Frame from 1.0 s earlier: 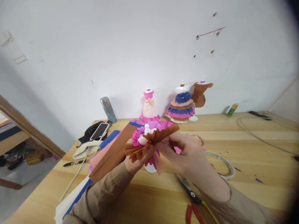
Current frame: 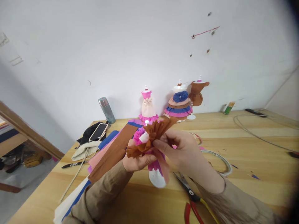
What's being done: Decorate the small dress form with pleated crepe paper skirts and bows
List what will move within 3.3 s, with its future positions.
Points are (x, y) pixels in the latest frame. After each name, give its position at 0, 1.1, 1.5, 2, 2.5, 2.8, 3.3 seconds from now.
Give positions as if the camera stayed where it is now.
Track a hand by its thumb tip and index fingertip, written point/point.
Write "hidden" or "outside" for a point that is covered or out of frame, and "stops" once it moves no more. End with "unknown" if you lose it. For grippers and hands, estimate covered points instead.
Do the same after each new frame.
left hand: (155, 155)/(155, 142) (145, 140)/(153, 138) (142, 134)/(151, 137) (145, 134)/(148, 130) (145, 135)/(152, 136) (146, 135)/(150, 136) (148, 135)/(149, 129)
right hand: (153, 140)/(165, 149) (164, 132)/(175, 144) (167, 134)/(177, 145) (154, 155)/(164, 162) (158, 154)/(165, 164) (158, 154)/(160, 162) (156, 144)/(149, 147)

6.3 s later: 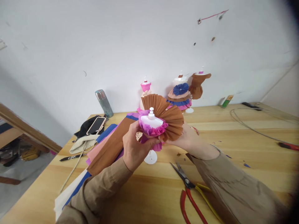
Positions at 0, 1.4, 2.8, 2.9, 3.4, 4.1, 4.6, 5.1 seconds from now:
small dress form with magenta dress and brown pleated fan: (153, 128) (154, 129) (155, 130) (152, 128) (151, 127) (152, 128) (156, 132) (160, 135)
left hand: (159, 138)/(146, 123) (154, 140)/(154, 125) (159, 140)/(153, 125) (156, 135)/(151, 123) (153, 135)/(150, 122) (150, 134)/(151, 124) (158, 143)/(156, 127) (161, 149)/(157, 130)
right hand: (153, 136)/(153, 123) (161, 129)/(156, 123) (169, 120)/(163, 106) (164, 124)/(159, 107) (165, 132)/(164, 129) (168, 133)/(168, 133) (177, 116)/(172, 112) (182, 118)/(172, 109)

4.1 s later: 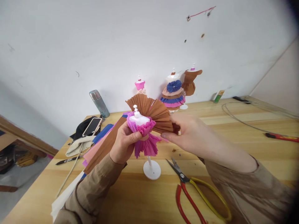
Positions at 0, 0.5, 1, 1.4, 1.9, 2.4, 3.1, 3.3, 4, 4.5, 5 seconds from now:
small dress form with magenta dress and brown pleated fan: (144, 127) (148, 130) (151, 134) (152, 135) (150, 133) (150, 133) (138, 128) (142, 150) (145, 174) (138, 172) (138, 172)
left hand: (142, 133)/(143, 123) (149, 141)/(148, 125) (152, 147)/(148, 128) (153, 147)/(148, 130) (153, 146)/(150, 131) (153, 146)/(150, 130) (143, 141)/(141, 128) (147, 169)/(151, 158) (152, 183)/(151, 171) outside outside
right hand: (160, 131)/(160, 131) (166, 114)/(161, 110) (171, 116)/(161, 107) (170, 114)/(171, 121) (167, 114)/(172, 122) (170, 112)/(171, 121) (201, 104)/(196, 106) (191, 123)/(187, 127) (183, 161)/(185, 165) (216, 146)/(226, 159) unknown

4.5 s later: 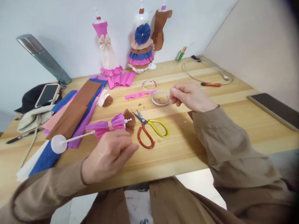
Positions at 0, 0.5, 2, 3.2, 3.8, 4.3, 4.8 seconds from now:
white tape roll: (161, 98) hidden (131, 122) (126, 124) (125, 121) stops
left hand: (137, 141)/(122, 156) (152, 183)/(153, 165) (130, 135)/(130, 140) (125, 136)/(124, 143) (135, 143)/(132, 139) (130, 138)/(131, 141) (127, 139)/(129, 143)

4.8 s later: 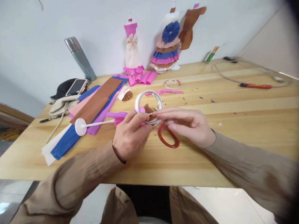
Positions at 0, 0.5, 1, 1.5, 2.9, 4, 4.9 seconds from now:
white tape roll: (149, 106) (148, 105) (147, 104) (150, 106) (156, 112) (166, 113) (135, 89)
scissors with red and yellow handles: (166, 129) (166, 129) (166, 129) (166, 129) (166, 129) (166, 129) (169, 122)
left hand: (151, 125)/(153, 131) (148, 124)/(151, 128) (149, 123)/(152, 127) (150, 124)/(152, 129) (154, 126)/(152, 130) (152, 124)/(150, 130) (132, 105)/(131, 109)
right hand: (167, 123)/(158, 117) (179, 106)/(178, 90) (162, 117)/(161, 114) (165, 109)/(171, 115) (166, 112)/(164, 98) (171, 106)/(171, 107) (172, 122)/(183, 123)

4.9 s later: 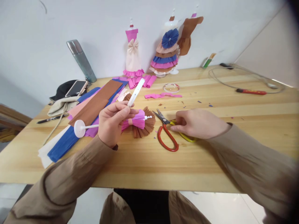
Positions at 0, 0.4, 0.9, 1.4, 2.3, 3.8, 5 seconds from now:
white tape roll: (136, 93) (139, 95) (135, 93) (133, 92) (131, 92) (146, 105) (148, 107)
scissors with red and yellow handles: (168, 125) (169, 118) (181, 98) (193, 94) (189, 112) (176, 130) (174, 127)
left hand: (132, 108)/(131, 112) (135, 109)/(132, 112) (132, 107)/(129, 111) (131, 106)/(128, 110) (131, 110)/(133, 112) (144, 119)/(146, 123) (148, 121)/(147, 126)
right hand: (172, 125)/(182, 126) (178, 118)/(175, 116) (189, 98)/(179, 100) (195, 105)/(180, 93) (196, 116)/(178, 116) (180, 136)/(164, 137) (183, 132)/(163, 134)

